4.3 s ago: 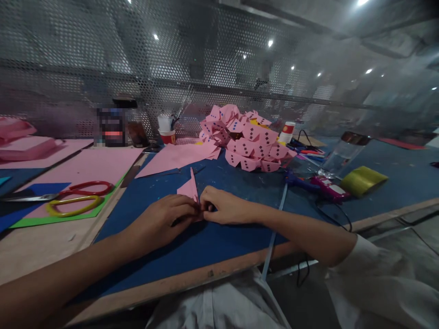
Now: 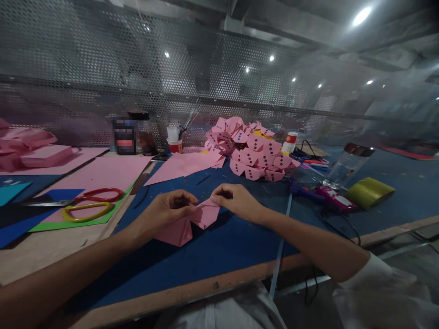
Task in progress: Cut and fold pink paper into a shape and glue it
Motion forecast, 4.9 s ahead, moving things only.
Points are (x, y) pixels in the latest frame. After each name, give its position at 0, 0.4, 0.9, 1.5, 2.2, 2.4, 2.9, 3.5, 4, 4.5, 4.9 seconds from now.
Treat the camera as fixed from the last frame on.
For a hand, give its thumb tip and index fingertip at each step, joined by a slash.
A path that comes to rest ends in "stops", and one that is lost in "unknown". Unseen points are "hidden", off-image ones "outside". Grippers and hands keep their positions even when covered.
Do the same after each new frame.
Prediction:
folded pink paper shape: (193, 218) (193, 219) (193, 220) (195, 223) (195, 221) (194, 220) (198, 225) (199, 225) (201, 225) (199, 209) (199, 206)
left hand: (200, 208)/(197, 207) (203, 209)/(199, 214) (201, 209)/(197, 216) (202, 211)/(199, 219) (202, 208)/(197, 216) (202, 207)/(197, 215) (205, 215)/(205, 217) (203, 216)/(205, 210) (201, 213)/(207, 214) (197, 200)/(201, 197) (198, 205)/(201, 195)
right hand: (213, 198)/(212, 201) (212, 199)/(213, 203) (213, 199)/(216, 206) (210, 201)/(217, 208) (208, 198)/(223, 210) (209, 199)/(224, 210) (207, 206)/(216, 211) (210, 197)/(222, 206) (209, 196)/(222, 206) (208, 201)/(215, 208) (210, 195)/(216, 204)

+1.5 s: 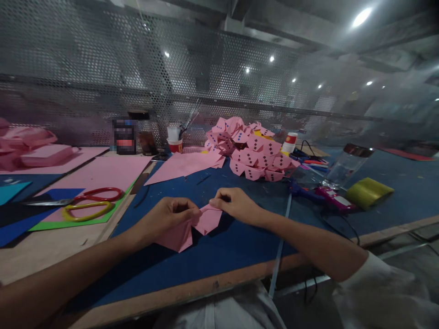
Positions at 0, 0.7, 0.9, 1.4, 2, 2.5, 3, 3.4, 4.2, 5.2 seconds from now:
folded pink paper shape: (195, 222) (195, 221) (194, 220) (198, 225) (200, 224) (201, 224) (199, 209) (199, 205) (200, 195) (201, 195)
left hand: (202, 210)/(199, 219) (202, 207)/(198, 215) (202, 206)/(197, 214) (205, 214)/(205, 216) (203, 216)/(205, 210) (202, 213)/(207, 213) (197, 200)/(201, 196) (198, 204)/(201, 195) (200, 209)/(198, 184) (202, 213)/(198, 184)
right hand: (210, 201)/(217, 208) (208, 198)/(223, 210) (209, 198)/(224, 210) (207, 205)/(217, 210) (210, 197)/(222, 205) (210, 196)/(222, 205) (209, 201)/(215, 207) (210, 194)/(216, 204) (205, 223)/(199, 215) (204, 220)/(203, 214)

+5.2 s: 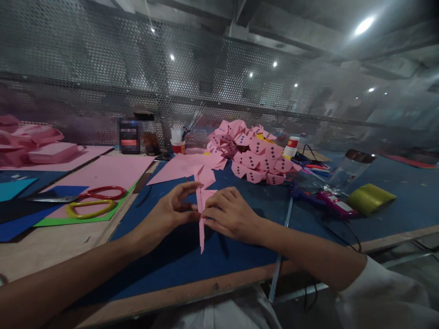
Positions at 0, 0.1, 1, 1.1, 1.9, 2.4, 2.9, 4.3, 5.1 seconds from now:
folded pink paper shape: (203, 196) (203, 196) (204, 190) (204, 190) (200, 187) (205, 192) stops
left hand: (204, 214)/(201, 185) (203, 214)/(201, 185) (205, 215)/(203, 186) (206, 217)/(203, 186) (201, 202)/(197, 181) (206, 208)/(200, 184) stops
right hand: (205, 221)/(204, 215) (205, 222)/(204, 215) (206, 217)/(206, 214) (206, 215)/(207, 213) (210, 201)/(218, 192) (203, 222)/(203, 217) (203, 221)/(209, 224) (203, 220)/(210, 228) (202, 221)/(206, 226)

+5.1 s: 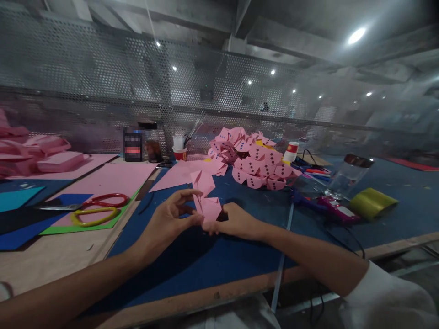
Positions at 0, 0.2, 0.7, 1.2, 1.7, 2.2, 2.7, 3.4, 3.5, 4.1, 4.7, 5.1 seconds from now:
folded pink paper shape: (205, 198) (208, 200) (206, 203) (206, 204) (206, 205) (206, 208) (212, 234) (210, 235) (210, 235) (209, 238) (209, 235) (211, 231)
left hand: (205, 214)/(200, 193) (206, 216)/(202, 196) (203, 210)/(201, 200) (203, 209)/(192, 199) (204, 208)/(202, 215) (204, 209)/(200, 220) (213, 233)/(204, 237) (211, 233)/(201, 237) (211, 235)/(201, 236) (212, 242)/(202, 241) (210, 237)/(201, 237) (212, 230)/(204, 234)
right hand: (203, 227)/(207, 232) (204, 229)/(209, 236) (202, 231)/(213, 239) (204, 232)/(212, 237) (204, 233)/(207, 234) (202, 238)/(214, 243) (216, 201)/(214, 204) (217, 198)/(226, 210) (218, 197)/(229, 209) (211, 212)/(219, 216) (215, 201)/(220, 215) (214, 204)/(218, 211)

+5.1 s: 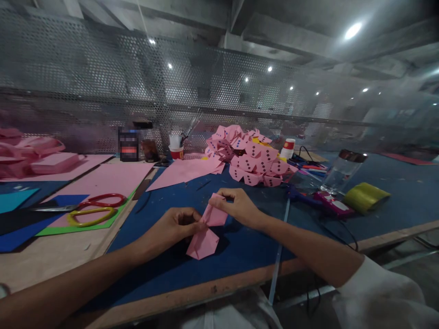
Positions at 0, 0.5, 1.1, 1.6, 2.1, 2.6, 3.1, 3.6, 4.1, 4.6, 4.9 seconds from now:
folded pink paper shape: (208, 228) (209, 225) (209, 225) (216, 202) (216, 198) (214, 199) (216, 204) (216, 213) (212, 199) (208, 196) (209, 197)
left hand: (208, 226)/(201, 230) (208, 221)/(198, 230) (208, 222)/(200, 230) (205, 215)/(200, 224) (204, 210)/(198, 219) (200, 205)/(198, 210) (202, 211)/(195, 219) (205, 211)/(201, 216) (198, 205)/(195, 213) (193, 200)/(191, 208) (189, 199)/(194, 208)
right hand: (209, 200)/(215, 208) (204, 216)/(205, 219) (205, 220)/(204, 222) (213, 199)/(215, 200) (214, 197)/(215, 196) (212, 209)/(205, 189) (215, 222)/(200, 203) (209, 218)/(202, 206) (220, 192)/(212, 188) (223, 186)/(219, 175) (225, 181)/(221, 177)

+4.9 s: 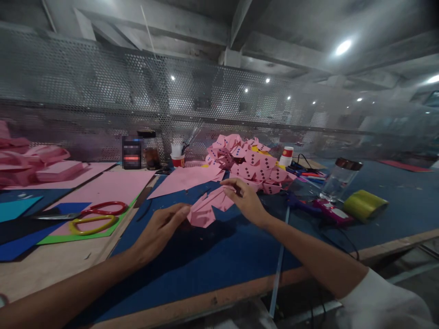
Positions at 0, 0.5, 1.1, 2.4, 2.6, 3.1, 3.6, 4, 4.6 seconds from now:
folded pink paper shape: (210, 205) (221, 241) (223, 230) (210, 216) (211, 217) (211, 218) (216, 218) (217, 222) (217, 231)
left hand: (191, 207)/(195, 216) (197, 206)/(202, 201) (205, 199)/(205, 204) (202, 206)/(200, 211) (202, 209)/(201, 212) (201, 207)/(198, 211) (200, 205)/(198, 208) (204, 210)/(204, 210) (212, 216)/(208, 214)
right hand: (225, 189)/(221, 185) (210, 209)/(204, 212) (214, 205)/(209, 208) (220, 211)/(219, 212) (219, 210)/(219, 211) (217, 211)/(217, 212) (223, 196)/(218, 201) (221, 199)/(215, 196) (214, 210)/(216, 209)

